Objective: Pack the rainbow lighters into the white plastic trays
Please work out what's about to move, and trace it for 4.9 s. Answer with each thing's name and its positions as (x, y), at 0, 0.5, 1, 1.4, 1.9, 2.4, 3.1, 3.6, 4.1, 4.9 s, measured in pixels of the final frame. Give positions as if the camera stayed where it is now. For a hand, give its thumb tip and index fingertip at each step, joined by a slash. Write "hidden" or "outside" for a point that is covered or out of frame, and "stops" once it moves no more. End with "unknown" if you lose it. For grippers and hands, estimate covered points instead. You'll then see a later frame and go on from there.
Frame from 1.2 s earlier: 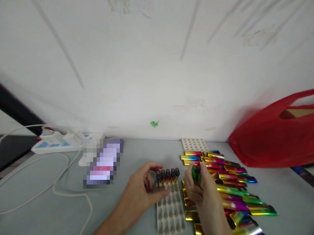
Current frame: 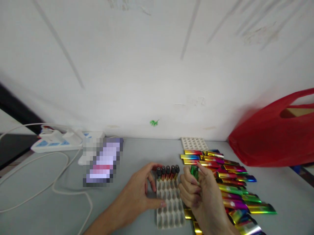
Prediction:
green and gold lighter: (194, 173) (193, 173) (192, 173) (190, 175) (190, 182) (194, 179) (193, 181) (180, 186) (165, 191) (161, 187)
left hand: (165, 209)/(161, 169) (165, 206)/(161, 169) (165, 208)/(161, 170) (165, 208)/(161, 170) (164, 207)/(161, 171) (165, 206)/(161, 171) (165, 206)/(161, 170) (166, 206)/(162, 171) (168, 204)/(166, 175) (167, 204)/(166, 177)
right hand: (195, 163)/(196, 186) (192, 164)/(197, 186) (193, 163)/(195, 185) (191, 163)/(188, 187) (188, 173)/(186, 187) (196, 170)/(196, 192) (197, 171)/(194, 195) (176, 190)/(165, 184) (166, 197)/(156, 185) (167, 196)/(158, 181)

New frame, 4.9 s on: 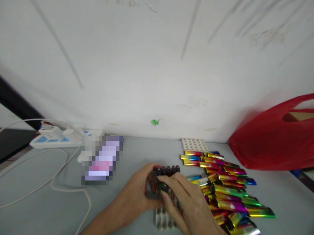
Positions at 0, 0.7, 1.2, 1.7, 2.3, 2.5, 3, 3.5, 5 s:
red and gold lighter: (193, 163) (193, 163) (182, 166) (185, 170) (196, 173) (200, 167) (198, 171) (196, 172) (197, 176)
left hand: (166, 204)/(166, 176) (163, 206)/(162, 172) stops
right hand: (167, 195)/(158, 180) (187, 173)/(183, 164) (189, 171)/(177, 165) (183, 172)/(180, 169) (189, 167)/(190, 157) (192, 166)/(190, 167) (202, 160)/(188, 172) (201, 161)/(190, 180) (196, 166)/(197, 189)

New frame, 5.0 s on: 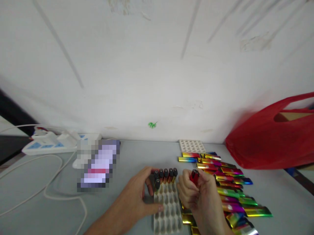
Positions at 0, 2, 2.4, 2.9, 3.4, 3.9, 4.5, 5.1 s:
red and gold lighter: (194, 178) (193, 179) (181, 183) (166, 192) (162, 186) stops
blue and gold lighter: (189, 159) (189, 159) (189, 159) (189, 159) (189, 159) (189, 159) (185, 171) (187, 165)
left hand: (162, 210)/(159, 176) (162, 211)/(160, 172) (158, 197)/(158, 166) (163, 196)/(162, 170) (161, 196)/(162, 171) stops
right hand: (193, 168)/(195, 192) (197, 166)/(186, 188) (179, 184)/(172, 185) (165, 195)/(160, 188) (170, 189)/(166, 182) (189, 175)/(182, 161) (183, 173)/(180, 169) (184, 165)/(180, 163)

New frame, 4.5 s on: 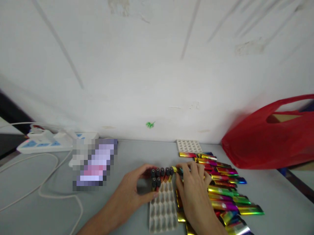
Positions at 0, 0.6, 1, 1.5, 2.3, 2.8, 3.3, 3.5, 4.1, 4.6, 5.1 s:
blue and gold lighter: (182, 170) (184, 164) (192, 168) (190, 173) (181, 183) (178, 188) (175, 187) (177, 187) (175, 189) (171, 190) (165, 186)
right hand: (180, 173)/(177, 168) (181, 164)/(178, 163) (184, 164)/(183, 168) (194, 161)/(182, 180) (181, 168)/(183, 198) (177, 177)/(179, 203) (176, 173)/(180, 202) (173, 175)/(178, 201) (172, 173)/(174, 203) (169, 194)/(165, 196) (164, 188)/(162, 184)

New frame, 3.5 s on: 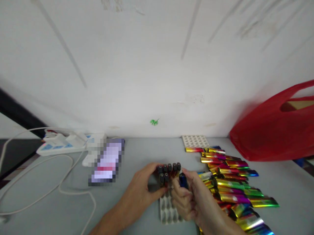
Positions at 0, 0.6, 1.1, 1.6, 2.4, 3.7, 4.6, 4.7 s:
blue and gold lighter: (183, 181) (181, 184) (178, 186) (171, 181) (169, 178) stops
red and gold lighter: (195, 149) (195, 149) (195, 149) (195, 149) (195, 149) (185, 157) (186, 161) (190, 160)
right hand: (179, 170)/(185, 195) (177, 169)/(181, 197) (176, 189)/(171, 190) (170, 183)/(168, 180) (172, 183)/(167, 177) (191, 167)/(179, 156) (185, 162)/(184, 161) (188, 160)/(186, 159)

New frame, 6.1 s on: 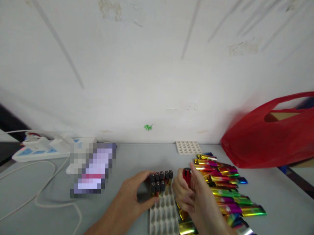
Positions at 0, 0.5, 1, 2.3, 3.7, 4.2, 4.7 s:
red and gold lighter: (187, 178) (187, 178) (186, 180) (169, 181) (168, 186) stops
right hand: (188, 163)/(185, 187) (184, 170)/(190, 192) (186, 170)/(189, 192) (167, 180)/(163, 175) (198, 234)/(197, 234) unknown

